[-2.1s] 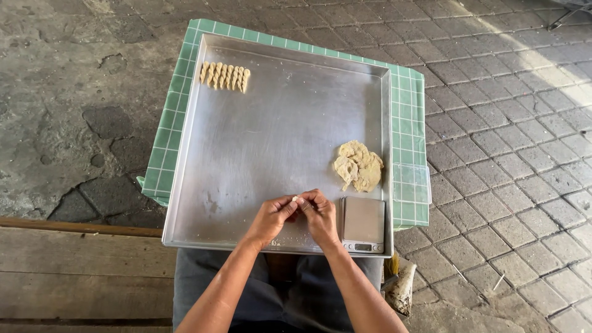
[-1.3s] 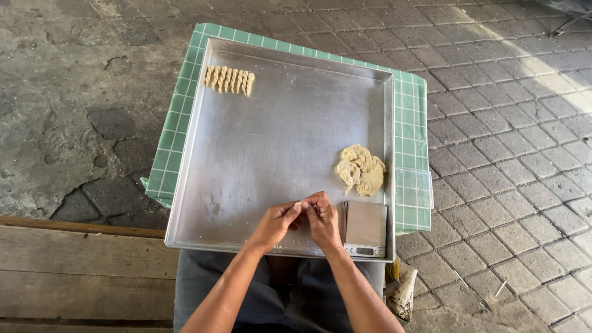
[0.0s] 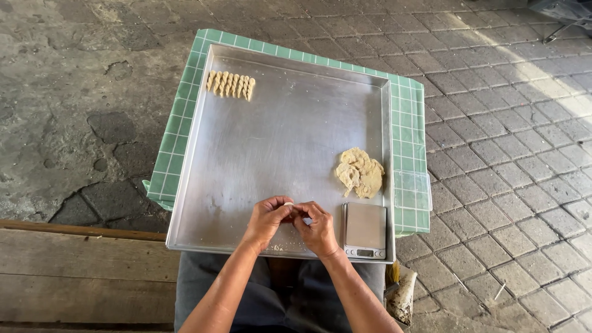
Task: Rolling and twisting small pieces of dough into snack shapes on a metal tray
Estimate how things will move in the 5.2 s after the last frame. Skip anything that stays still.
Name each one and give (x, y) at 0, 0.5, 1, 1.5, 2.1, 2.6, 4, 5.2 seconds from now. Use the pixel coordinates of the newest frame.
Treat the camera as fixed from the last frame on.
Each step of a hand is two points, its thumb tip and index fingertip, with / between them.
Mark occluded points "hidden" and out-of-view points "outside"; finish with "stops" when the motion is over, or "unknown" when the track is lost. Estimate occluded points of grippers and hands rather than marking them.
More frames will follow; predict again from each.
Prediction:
small piece of dough: (289, 204) (290, 206) (289, 204) (360, 223) (355, 223) hidden hidden hidden
left hand: (294, 209)/(295, 203) (292, 206)/(294, 201) (289, 207)/(289, 199) (363, 223)/(365, 208) (286, 219)/(285, 213) (303, 216)/(305, 212) (290, 209)/(299, 211) (294, 214)/(300, 225)
right hand: (295, 214)/(294, 209) (361, 180)/(357, 175) (368, 181)/(363, 176) (389, 221)/(387, 214) (359, 226)/(361, 221) (304, 218)/(297, 210) (290, 217)/(291, 214) (294, 217)/(294, 218)

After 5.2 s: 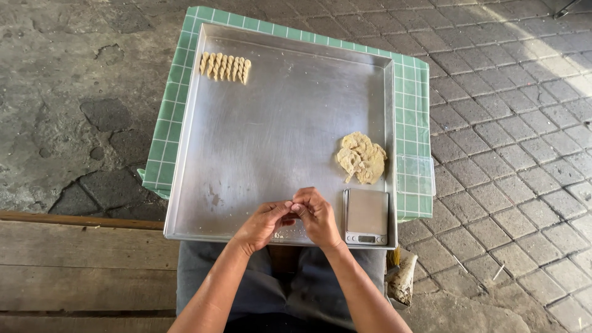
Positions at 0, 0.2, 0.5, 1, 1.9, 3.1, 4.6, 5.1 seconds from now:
left hand: (293, 201)/(300, 211) (292, 204)/(299, 210) (285, 196)/(293, 208) (293, 201)/(300, 211) (293, 198)/(303, 195) (290, 214)/(286, 223) (290, 225)/(286, 173) (304, 249)/(303, 185)
right hand: (294, 204)/(294, 205) (293, 206)/(293, 205) (282, 212)/(285, 205) (293, 206)/(293, 208) (298, 198)/(296, 197) (269, 172)/(281, 146) (327, 217)/(317, 174) (338, 196)/(326, 157)

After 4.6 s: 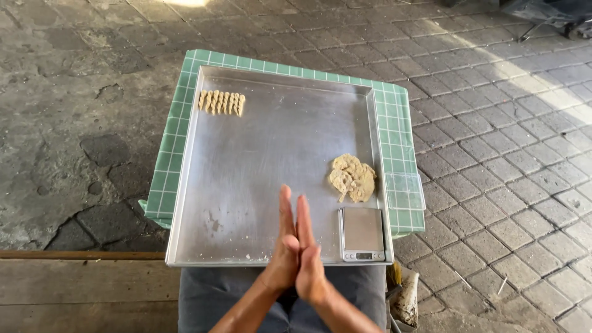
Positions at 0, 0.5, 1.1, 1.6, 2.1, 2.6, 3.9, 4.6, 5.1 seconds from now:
small piece of dough: hidden hidden hidden hidden hidden hidden hidden (306, 198) (291, 189)
left hand: (290, 241)/(284, 194) (304, 262)/(300, 203) (294, 240)/(293, 191) (301, 247)/(302, 196) (269, 217)/(275, 185) (254, 217)/(295, 188) (259, 213)/(276, 181) (260, 181)/(301, 169) (275, 184)/(265, 175)
right hand: (324, 232)/(313, 193) (333, 211)/(321, 177) (317, 253)/(304, 206) (334, 199)/(326, 167) (299, 256)/(294, 206) (299, 232)/(308, 186) (292, 238)/(290, 194) (316, 167)/(324, 142) (288, 193)/(287, 187)

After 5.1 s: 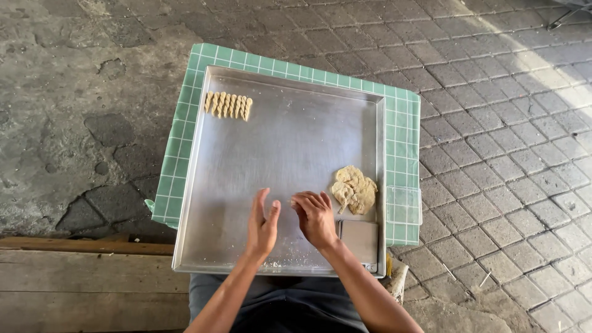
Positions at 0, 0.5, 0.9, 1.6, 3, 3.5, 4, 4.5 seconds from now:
left hand: (278, 202)/(268, 187) (277, 231)/(255, 199) (279, 231)/(255, 198) (286, 240)/(254, 198) stops
right hand: (290, 206)/(290, 200) (268, 208)/(285, 184) (268, 185)/(287, 160) (267, 198)/(288, 172) (272, 183)/(292, 161) (274, 168)/(295, 147) (269, 163)/(290, 139) (271, 163)/(292, 143)

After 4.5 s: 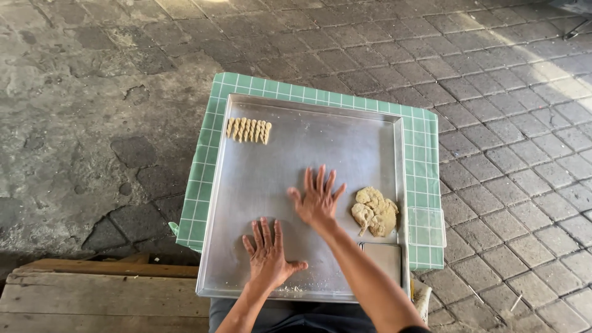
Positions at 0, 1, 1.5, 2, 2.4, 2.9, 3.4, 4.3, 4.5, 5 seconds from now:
right hand: (290, 190)/(309, 169) (291, 239)/(305, 211) (288, 222)/(307, 196) (289, 190)/(309, 167) (287, 190)/(307, 167) (288, 229)/(303, 200) (285, 229)/(300, 199) (289, 182)/(310, 161) (289, 211)/(309, 186) (294, 188)/(313, 166)

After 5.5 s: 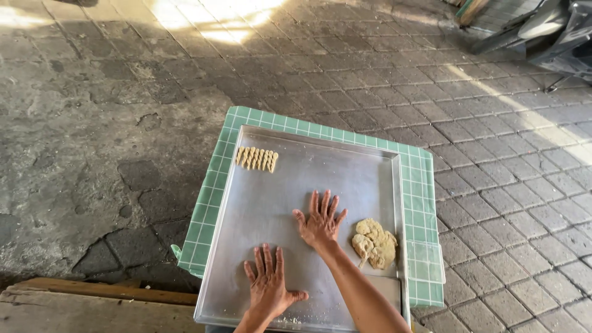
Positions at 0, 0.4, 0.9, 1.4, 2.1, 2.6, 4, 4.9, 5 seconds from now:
left hand: (308, 297)/(277, 248) (310, 300)/(278, 249) (308, 299)/(279, 250) (309, 299)/(279, 250) (309, 299)/(282, 261) (308, 299)/(279, 249) stops
right hand: (295, 212)/(316, 193) (286, 246)/(306, 221) (285, 244)/(302, 216) (282, 259)/(298, 228) (279, 252)/(291, 220) (283, 258)/(300, 229) (291, 220)/(309, 196) (281, 260)/(295, 228) (283, 261)/(296, 228)

